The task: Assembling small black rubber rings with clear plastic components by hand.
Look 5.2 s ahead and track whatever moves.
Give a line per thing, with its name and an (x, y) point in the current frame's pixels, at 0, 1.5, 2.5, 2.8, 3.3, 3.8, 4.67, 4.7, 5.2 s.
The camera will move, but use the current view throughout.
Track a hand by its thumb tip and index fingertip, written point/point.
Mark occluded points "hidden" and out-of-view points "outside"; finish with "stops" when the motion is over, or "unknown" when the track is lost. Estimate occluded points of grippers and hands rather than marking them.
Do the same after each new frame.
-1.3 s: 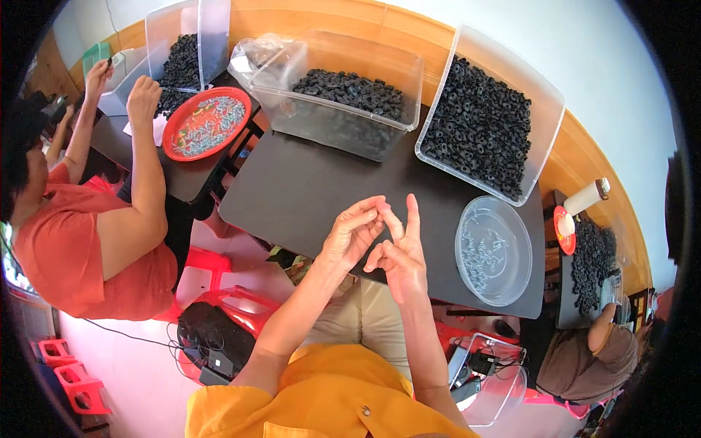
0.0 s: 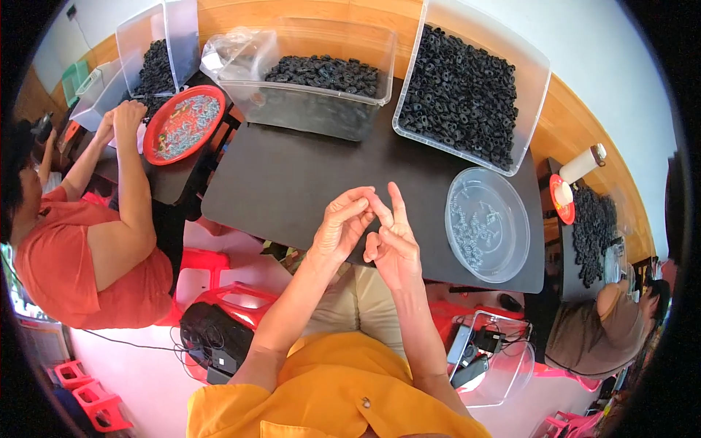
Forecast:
left hand: (362, 201)/(368, 190) (348, 217)/(356, 193) (357, 222)/(372, 188) (357, 224)/(372, 194) (355, 225)/(370, 203) (351, 224)/(363, 212) (431, 141)/(439, 129) (437, 141)/(445, 128) (440, 151)/(447, 141)
right hand: (384, 228)/(393, 187) (384, 217)/(369, 206) (388, 218)/(372, 213) (387, 219)/(371, 214) (385, 220)/(370, 214) (376, 222)/(370, 210) (490, 215)/(488, 212) (493, 211)/(491, 208) (480, 205)/(479, 203)

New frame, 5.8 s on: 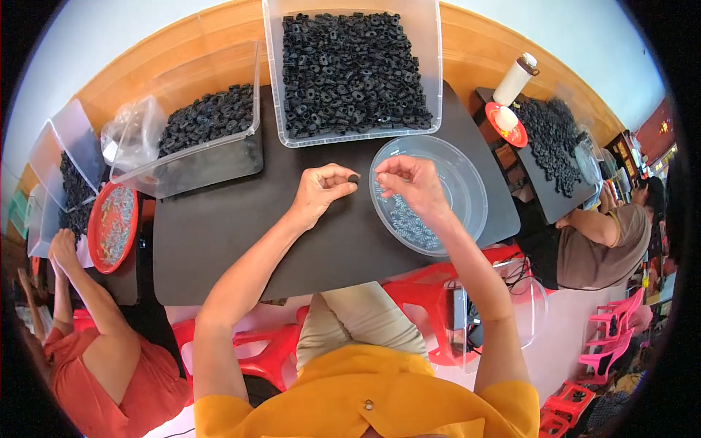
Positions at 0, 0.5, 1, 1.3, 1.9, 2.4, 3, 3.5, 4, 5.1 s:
small black ring piece: hidden hidden hidden hidden hidden hidden (359, 71) (374, 172) (365, 180) (361, 178)
tiny clear component: (376, 175) (364, 177) (360, 177) hidden hidden hidden hidden hidden hidden hidden
right hand: (381, 176)/(378, 172) (371, 175)/(367, 171) (367, 178)/(366, 172) (362, 186)/(357, 176) (366, 82)/(362, 79) (360, 81)/(362, 76) (365, 68)/(361, 68) (378, 173)/(373, 167) (371, 180)/(368, 176) (368, 174)/(366, 171)

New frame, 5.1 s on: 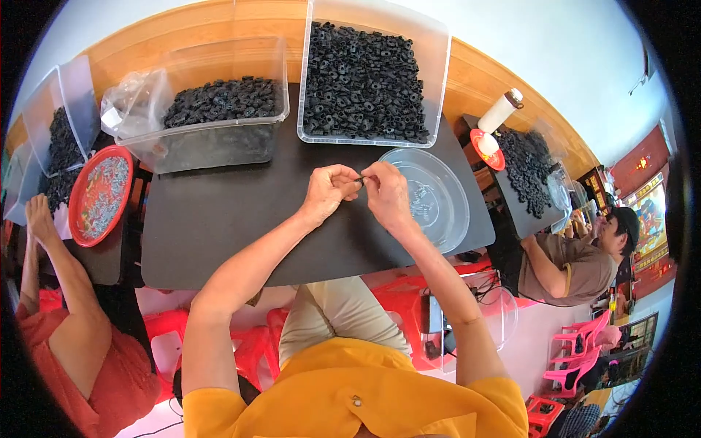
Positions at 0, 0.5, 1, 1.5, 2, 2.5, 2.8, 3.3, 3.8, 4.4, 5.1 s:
right hand: (370, 176)/(368, 174) (368, 178)/(367, 174) (368, 180)/(366, 175) (368, 180)/(368, 179) (361, 191)/(362, 175) (357, 192)/(359, 175) (358, 189)/(359, 173) (353, 187)/(359, 166) (356, 187)/(369, 179) (360, 184)/(373, 177) (371, 183)/(381, 177)

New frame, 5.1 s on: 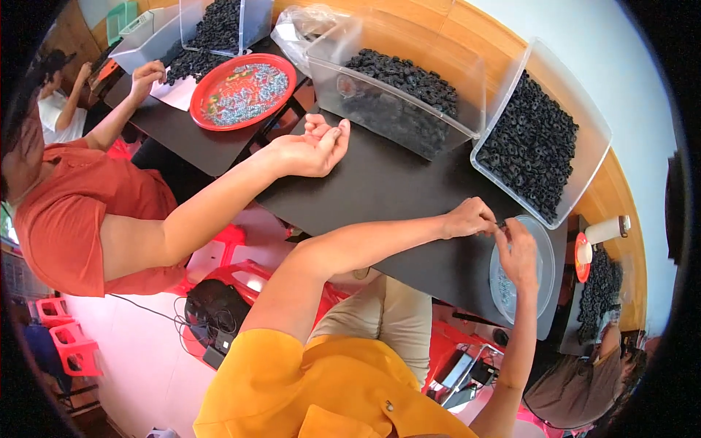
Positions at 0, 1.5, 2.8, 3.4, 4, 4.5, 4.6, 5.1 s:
small black ring piece: (498, 228) (489, 238) (496, 243) (492, 246) (489, 232) (488, 226) (488, 225) hidden
small black ring piece: (502, 228) (491, 239) (498, 244) (494, 246) (492, 232) (491, 227) (490, 225) hidden
left hand: (495, 228)/(492, 231) (486, 239)/(486, 240) (494, 243)/(493, 249) (489, 247)/(489, 249) (486, 234)/(484, 233) (485, 229)/(483, 227) stops
right hand: (499, 233)/(508, 233) (499, 241)/(498, 243) (506, 243)/(500, 257) (500, 248)/(495, 257) (494, 239)/(497, 241) (484, 235)/(497, 235) stops

